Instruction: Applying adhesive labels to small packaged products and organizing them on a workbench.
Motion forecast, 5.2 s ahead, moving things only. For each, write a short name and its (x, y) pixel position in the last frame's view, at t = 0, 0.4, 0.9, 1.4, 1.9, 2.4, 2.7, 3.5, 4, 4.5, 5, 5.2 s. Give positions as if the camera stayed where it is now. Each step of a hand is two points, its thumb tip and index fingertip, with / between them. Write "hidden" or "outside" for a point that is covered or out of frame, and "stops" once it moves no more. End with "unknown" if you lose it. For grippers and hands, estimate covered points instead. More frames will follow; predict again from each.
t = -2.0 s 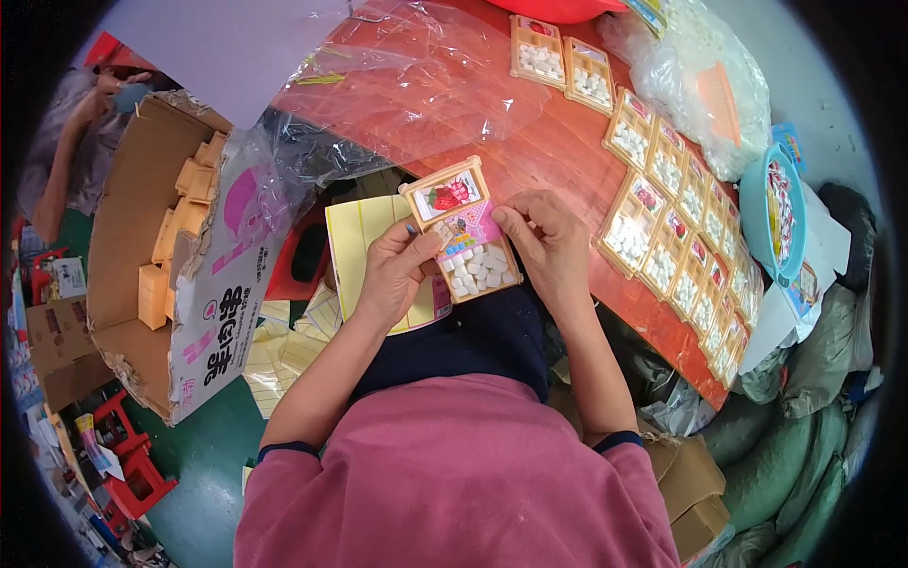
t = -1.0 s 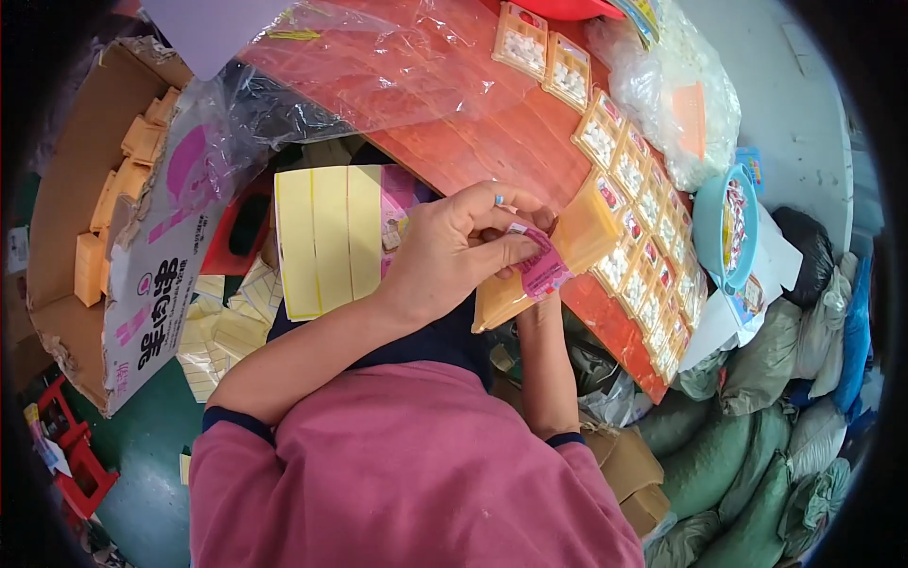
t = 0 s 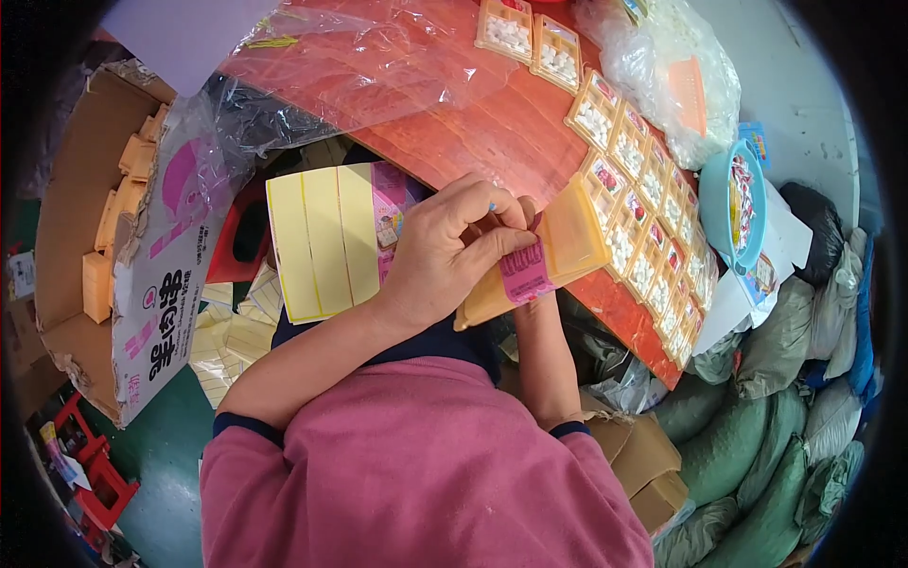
orange candy box with white pieces: (536, 256) (544, 258) (539, 259) (533, 248) (739, 220) hidden hidden hidden hidden hidden hidden hidden
orange candy box with white pieces: (602, 187) (602, 187) (602, 187) (602, 187) (602, 187) (602, 187) (602, 187) (602, 187) (621, 208) (522, 189) (520, 203) (520, 203)
yellow label backing sheet: (338, 239) (338, 239) (338, 239) (338, 239) (348, 251) (343, 253) (337, 263) (347, 248) (330, 220) stops
pink label strip: (525, 270) (534, 270) (529, 269) (537, 243) (743, 223) hidden hidden hidden hidden hidden hidden hidden
pink label strip: (390, 220) (390, 220) (390, 220) (390, 220) (390, 220) (397, 228) (387, 231) (460, 317) (583, 322) (579, 277) (516, 184) (511, 184)
left hand: (522, 236)/(512, 229) (529, 248)/(515, 233) (527, 248)/(503, 209) (522, 211)/(516, 194) (347, 204)/(343, 179) (343, 194)/(339, 181) (338, 189)/(333, 188) (324, 180)/(319, 178) (571, 262)/(604, 215) (531, 278)/(543, 210) (500, 190)/(485, 166) (493, 180)/(480, 165)
right hand: (536, 221)/(520, 234) (526, 219)/(510, 236) (522, 222)/(494, 235) (527, 199)/(496, 207) (749, 237)/(747, 228) (725, 193)/(716, 180) (441, 212)/(431, 193) (509, 336)/(521, 328) (651, 322)/(659, 307) (643, 277)/(646, 260) (577, 190)/(583, 179) (563, 186)/(571, 177)

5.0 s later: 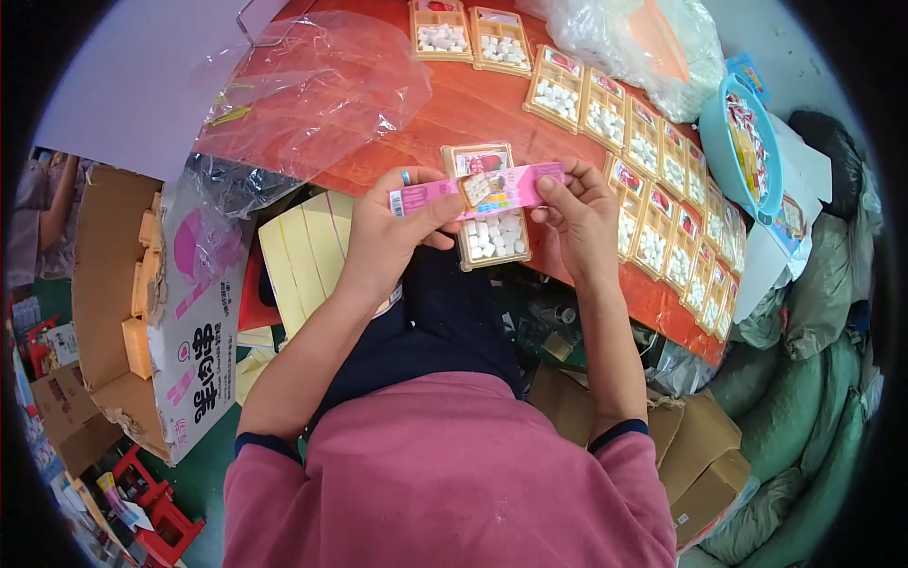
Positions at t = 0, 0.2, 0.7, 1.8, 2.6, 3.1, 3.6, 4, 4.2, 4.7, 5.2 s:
orange candy box with white pieces: (485, 206) (485, 206) (479, 208) (431, 236) (427, 223) (474, 233) (501, 254) (515, 249) (530, 249) (727, 183) hidden
yellow label backing sheet: (315, 258) (315, 258) (315, 258) (315, 258) (315, 258) (315, 258) (315, 258) (315, 258) (315, 258) (315, 258) (340, 264)
pink label strip: (480, 187) (477, 188) (474, 191) (430, 223) (426, 225) (472, 230) (508, 248) (524, 247) (537, 250) (724, 180) hidden
purple label strip: hidden hidden hidden hidden hidden hidden (368, 239) (368, 239) (373, 241) (383, 246) (392, 249)
left hand: (454, 200)/(443, 178) (452, 191)/(440, 178) (447, 194)/(436, 184) (411, 220)/(397, 211) (404, 223)/(385, 204) (429, 215)/(431, 190) (492, 237)/(481, 173) (495, 233)/(462, 158) (507, 221)/(477, 150) (440, 257)/(444, 232) (366, 229)/(343, 195)
right hand: (547, 176)/(554, 163) (534, 176)/(543, 164) (519, 182)/(529, 174) (476, 207)/(489, 196) (470, 220)/(467, 211) (508, 215)/(486, 217) (513, 229)/(491, 220) (504, 212)/(478, 203) (524, 214)/(499, 204) (743, 191)/(733, 177) (757, 154)/(745, 141)

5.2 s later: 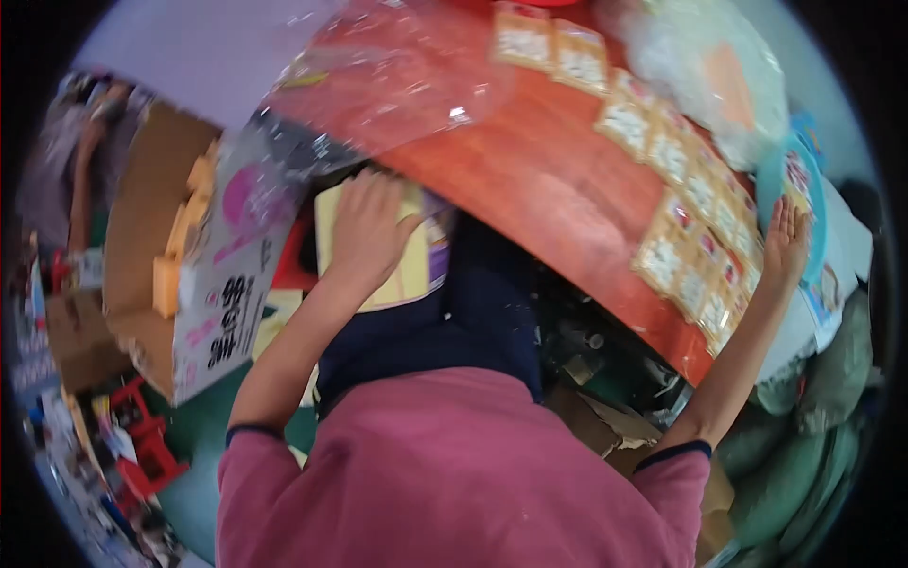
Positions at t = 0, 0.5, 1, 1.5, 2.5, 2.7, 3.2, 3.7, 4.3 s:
orange candy box with white pieces: (664, 239) (664, 239) (664, 239) (664, 239) (663, 243) (633, 234) (569, 222) (563, 228) (527, 234)
yellow label backing sheet: (383, 248) (358, 271) (357, 286) (360, 284) (365, 238) stops
purple label strip: (437, 244) (415, 245) (400, 270) (401, 268) (634, 374) (635, 371) (596, 275) (562, 211) (523, 220)
left hand: (415, 220)/(398, 183) (385, 200)/(380, 187) (378, 209)/(375, 210) (378, 207)/(374, 208) (644, 301)/(675, 245) (616, 300)/(643, 237) (527, 277)/(549, 196) (539, 212)/(533, 188) (489, 218)/(484, 208)
right hand: (802, 216)/(793, 200) (426, 251)/(421, 230) (411, 226)/(392, 203) (411, 226)/(399, 206) (676, 383)/(688, 367) (681, 381)/(690, 363) (670, 264)/(674, 244) (616, 213)/(627, 202) (572, 213)/(588, 202)

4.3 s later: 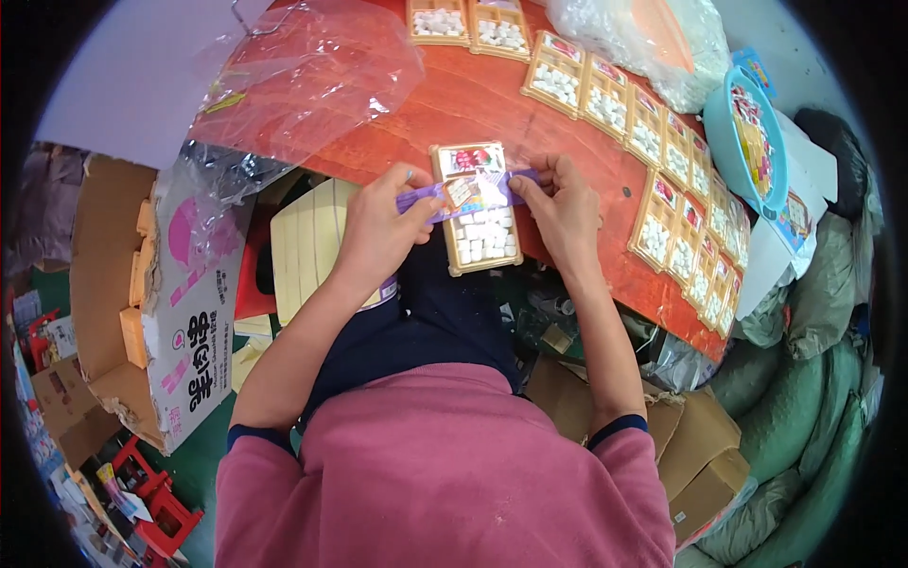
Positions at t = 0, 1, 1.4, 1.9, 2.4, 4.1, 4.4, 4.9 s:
orange candy box with white pieces: (477, 207) (429, 222) (420, 236) (423, 219) (469, 216) (705, 168) (772, 156) hidden
yellow label backing sheet: (315, 248) (315, 248) (315, 248) (315, 248) (315, 248) (315, 248) (338, 257) (339, 263)
purple label strip: (470, 193) (430, 208) (419, 225) (423, 217) (461, 212) (706, 168) (775, 161) hidden
left hand: (434, 198)/(429, 189) (398, 209)/(398, 206) (382, 226)/(395, 191) (387, 220)/(385, 197) (412, 210)/(426, 182) (448, 237)/(452, 204) (370, 226)/(366, 206) (373, 233)/(355, 183)
right hand: (521, 179)/(537, 165) (470, 189)/(483, 177) (459, 197)/(447, 195) (465, 210)/(467, 199) (502, 198)/(485, 193) (709, 181)/(693, 160) (779, 165)/(776, 158) (636, 211)/(652, 190)

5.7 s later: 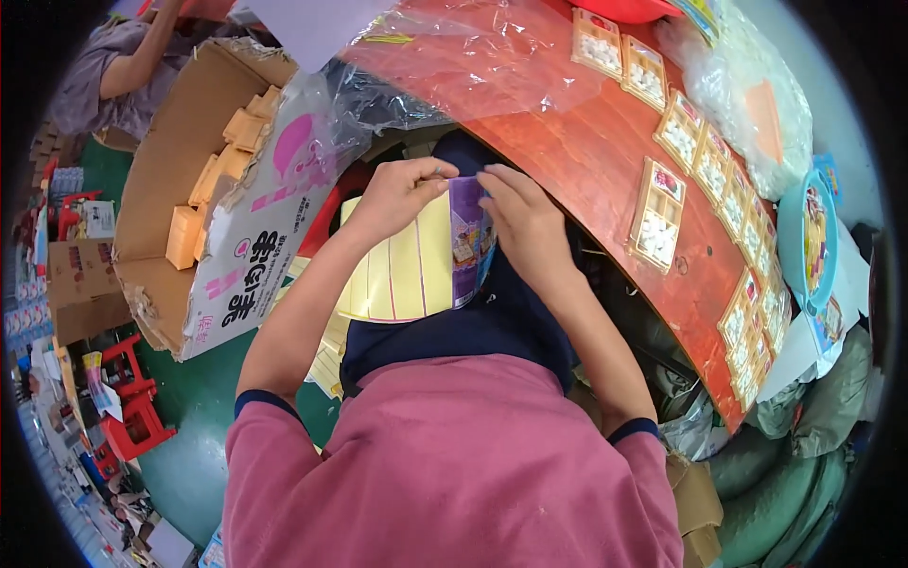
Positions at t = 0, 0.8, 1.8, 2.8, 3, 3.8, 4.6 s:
yellow label backing sheet: (414, 256) (414, 255) (425, 240) (463, 218) stops
purple label strip: (467, 241) (472, 245) (491, 301) (710, 215) (737, 219) (705, 197) (653, 209)
left hand: (445, 185)/(444, 176) (452, 185)/(445, 176) (459, 180)/(451, 164) (645, 199)/(635, 161) (637, 253)/(642, 210) (643, 268)/(655, 247) (641, 188)/(635, 174)
right hand: (491, 200)/(488, 177) (470, 194)/(467, 177) (526, 322)/(528, 320) (748, 257)/(742, 250) (756, 269)/(750, 261) (733, 245)/(727, 234) (693, 216)/(692, 223)

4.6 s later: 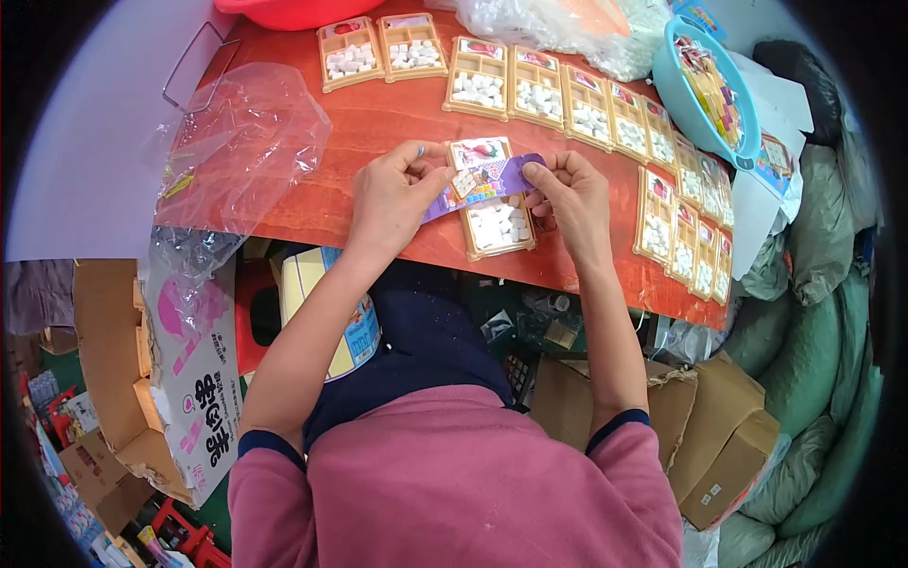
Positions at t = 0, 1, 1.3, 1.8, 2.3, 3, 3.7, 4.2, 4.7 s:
orange candy box with white pieces: (490, 197) (395, 254) (392, 257) (395, 260) (406, 254) (436, 271) (409, 257) (457, 194) (729, 85)
yellow label backing sheet: (324, 310) (324, 310) (324, 310) (324, 310) (324, 310) (324, 310) (324, 310) (324, 310) (343, 317)
purple label strip: (478, 185) (387, 244) (386, 254) (391, 265) (404, 261) (436, 268) (412, 253) (458, 194) hidden
left hand: (449, 174)/(440, 161) (357, 255)/(343, 243) (373, 264)/(344, 253) (367, 269)/(349, 253) (377, 265)/(360, 240) (403, 274)/(404, 227) (396, 258)/(403, 250) (420, 224)/(418, 192) (340, 283)/(321, 244)
right hand: (530, 162)/(535, 169) (427, 217)/(443, 211) (420, 216)/(433, 218) (417, 222)/(424, 222) (430, 241)/(429, 236) (464, 243)/(447, 248) (438, 237)/(429, 239) (491, 197)/(478, 198) (726, 94)/(734, 92)

